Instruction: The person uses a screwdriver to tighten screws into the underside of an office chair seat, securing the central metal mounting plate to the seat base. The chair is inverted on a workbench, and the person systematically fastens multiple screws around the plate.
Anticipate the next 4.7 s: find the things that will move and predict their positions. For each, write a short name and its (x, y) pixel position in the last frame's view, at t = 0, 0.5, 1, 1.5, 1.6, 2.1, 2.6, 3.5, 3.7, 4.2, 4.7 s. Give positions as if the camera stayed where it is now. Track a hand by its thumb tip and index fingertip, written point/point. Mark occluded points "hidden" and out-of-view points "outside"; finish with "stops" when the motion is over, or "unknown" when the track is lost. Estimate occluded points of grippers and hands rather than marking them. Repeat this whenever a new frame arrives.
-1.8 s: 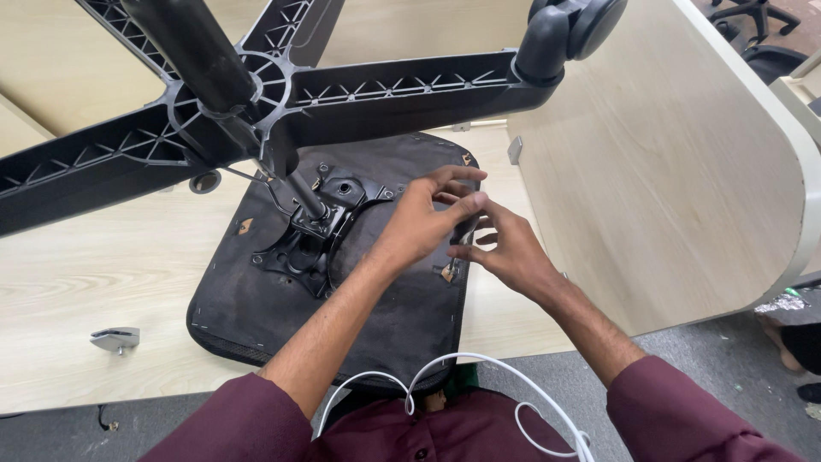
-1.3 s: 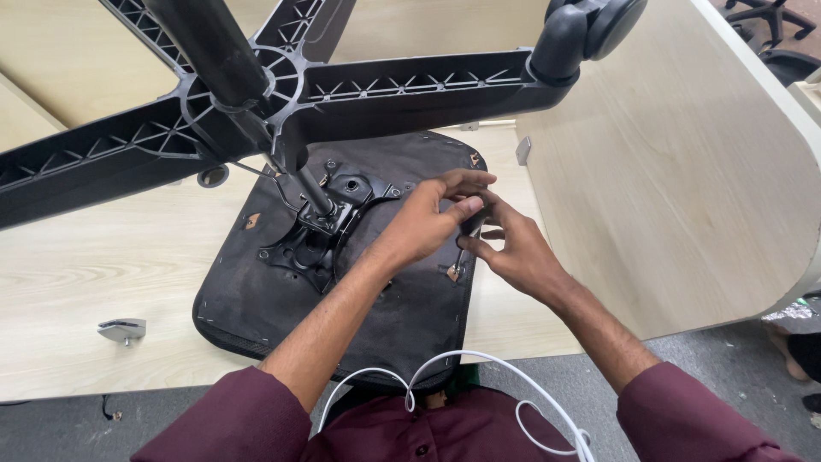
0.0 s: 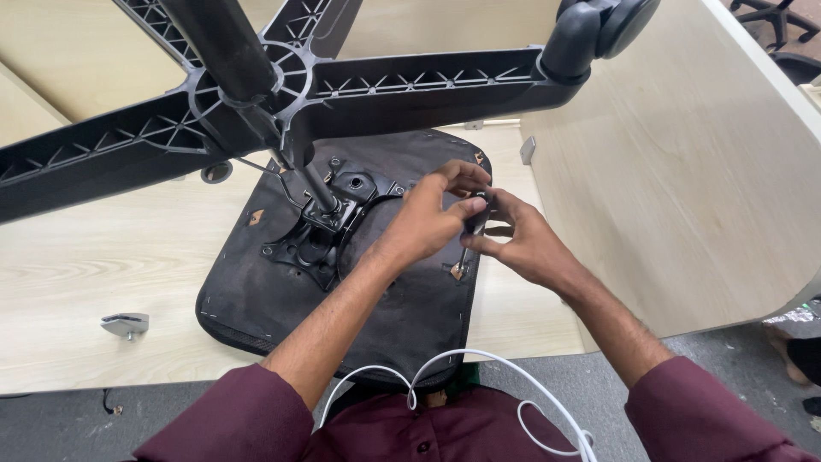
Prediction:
left hand: (483, 202)/(483, 180) (489, 210)/(499, 193) (486, 206)/(492, 193) (484, 203)/(497, 191) (494, 212)/(490, 194) (493, 213)/(497, 201) (492, 211)/(492, 202) (493, 213)/(493, 203) (489, 202)/(504, 187) (481, 202)/(500, 193) (479, 212)/(498, 192)

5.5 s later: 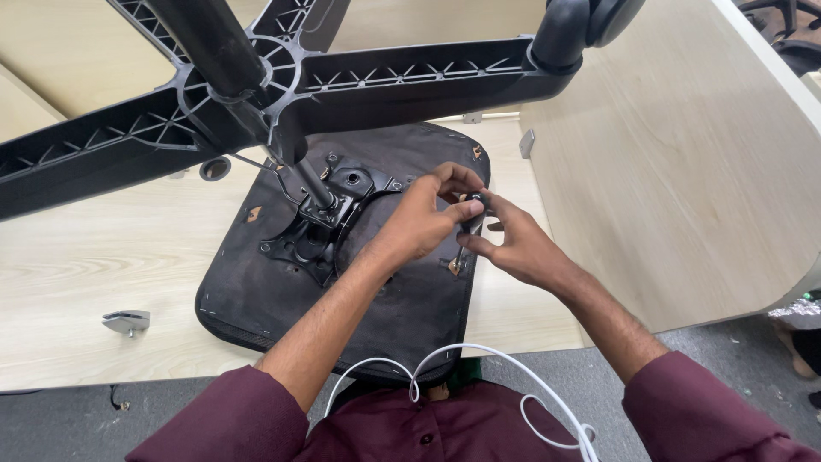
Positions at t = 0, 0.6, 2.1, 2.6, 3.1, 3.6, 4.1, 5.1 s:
left hand: (488, 207)/(482, 187) (490, 205)/(472, 183) (478, 213)/(483, 197) (482, 211)/(475, 193) (479, 211)/(481, 206) (471, 197)/(481, 191) (481, 197)/(488, 192) (489, 220)/(486, 206)

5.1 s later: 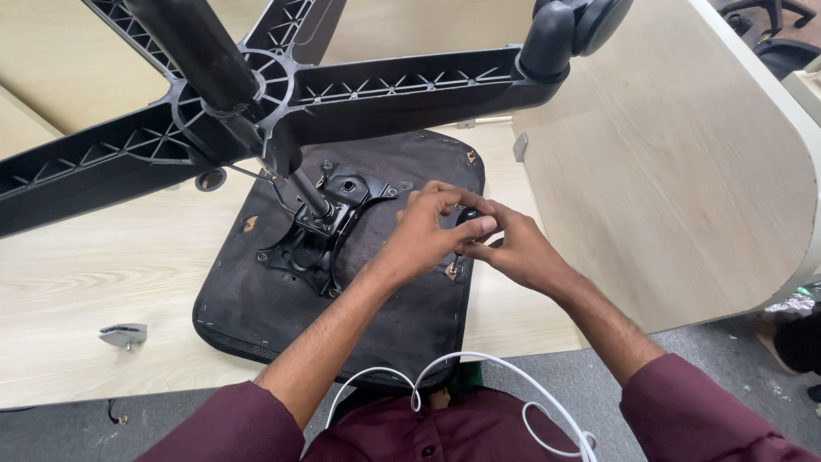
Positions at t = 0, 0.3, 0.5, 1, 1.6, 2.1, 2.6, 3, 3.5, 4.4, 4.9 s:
left hand: (484, 227)/(482, 213) (470, 208)/(477, 200) (481, 218)/(476, 210) (485, 221)/(481, 206) (478, 218)/(482, 196) (479, 225)/(484, 206) (465, 212)/(461, 195) (492, 232)/(483, 210) (483, 227)/(477, 211) (489, 241)/(484, 214) (479, 226)/(487, 207)
right hand: (463, 251)/(467, 208) (458, 242)/(462, 205) (456, 248)/(468, 215) (460, 243)/(463, 201) (459, 250)/(467, 208) (461, 246)/(472, 194) (458, 243)/(479, 185) (454, 252)/(467, 198) (454, 253)/(462, 219) (468, 250)/(469, 209) (464, 241)/(478, 202)

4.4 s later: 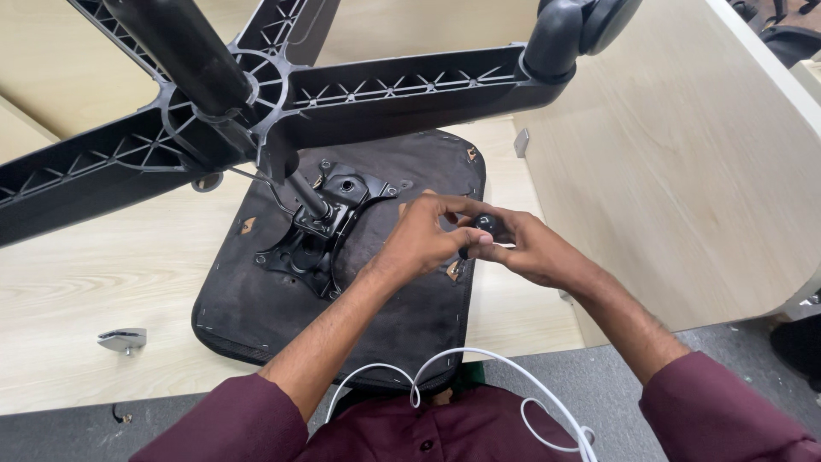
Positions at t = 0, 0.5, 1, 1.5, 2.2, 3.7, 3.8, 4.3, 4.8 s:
black-handled screwdriver: (477, 236) (473, 233) (472, 233) (476, 234) (470, 234) (460, 229) (461, 222) (444, 251) (463, 246)
small metal screw: (453, 271) (457, 272) (454, 270) (454, 269) (452, 272) (437, 313) stops
left hand: (489, 241)/(484, 213) (480, 225)/(487, 206) (490, 229)/(467, 196) (475, 258)/(467, 233) (467, 252)/(470, 230) (343, 328)/(335, 326) (337, 335)/(328, 332) (345, 339)/(332, 334) (283, 326)/(270, 355)
right hand: (468, 250)/(470, 208) (465, 241)/(478, 201) (464, 244)/(479, 200) (475, 243)/(457, 217) (467, 246)/(477, 231) (446, 230)/(454, 223) (446, 231)/(455, 229) (439, 263)/(432, 231) (456, 255)/(466, 240)

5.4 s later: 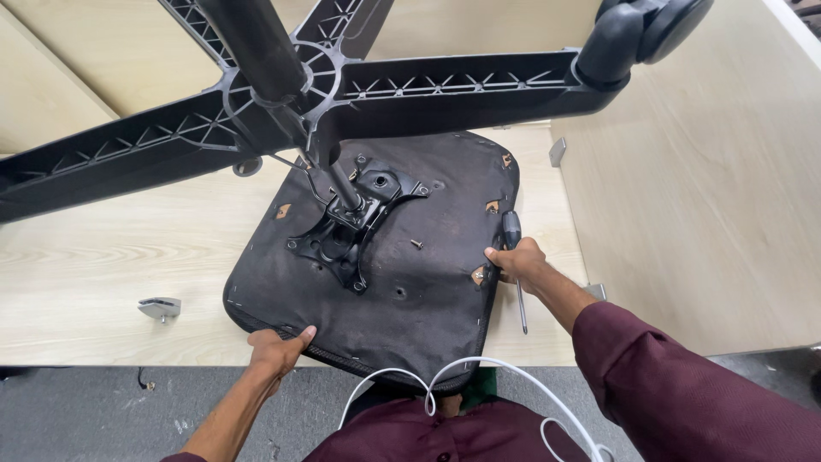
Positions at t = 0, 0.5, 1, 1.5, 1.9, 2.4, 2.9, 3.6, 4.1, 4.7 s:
black-handled screwdriver: (516, 254) (510, 281) (508, 289) (519, 290) (538, 244) (544, 249) (534, 287) (560, 260) (555, 293) (547, 298)
black office chair with wheeled base: (361, 214) (357, 216) (359, 216) (357, 219) (364, 217) (367, 218) (367, 216) (368, 214) (373, 215) (385, 205)
left hand: (315, 330)/(273, 348) (288, 317)/(263, 320) (235, 206)/(233, 220) (94, 153)/(117, 149) (266, 311)/(251, 333) (318, 329)/(293, 341) (292, 315)/(263, 318) (310, 338)/(276, 347) (291, 318)/(261, 317) (295, 276)/(254, 273)
right hand: (488, 254)/(493, 258) (479, 283)/(485, 284) (477, 293)/(487, 300) (481, 296)/(500, 299) (502, 238)/(527, 247) (510, 243)/(521, 253) (505, 275)/(519, 286) (519, 262)/(541, 261) (518, 294)/(543, 308) (511, 295)/(547, 307)

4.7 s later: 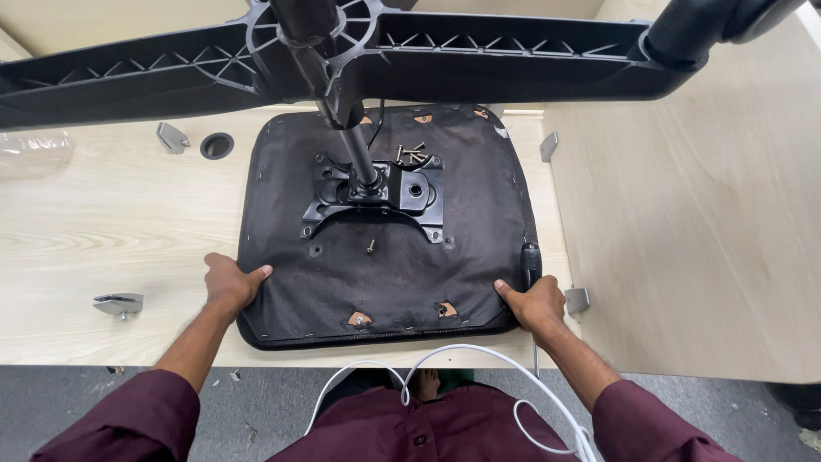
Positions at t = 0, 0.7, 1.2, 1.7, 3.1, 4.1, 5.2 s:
black-handled screwdriver: (531, 287) (513, 266) (494, 249) (494, 255) (474, 266) (475, 276) (459, 272)
left hand: (270, 269)/(223, 265) (307, 272)/(309, 289) (426, 300)/(419, 295) (449, 307)/(442, 304) (446, 305)/(441, 298) (443, 312)/(444, 300) (454, 302)/(454, 283)
right hand: (497, 285)/(531, 296) (488, 257)/(510, 272) (480, 236)/(486, 251) (477, 245)/(486, 260) (454, 281)/(466, 261) (457, 291)/(466, 274) (443, 291)/(464, 260)

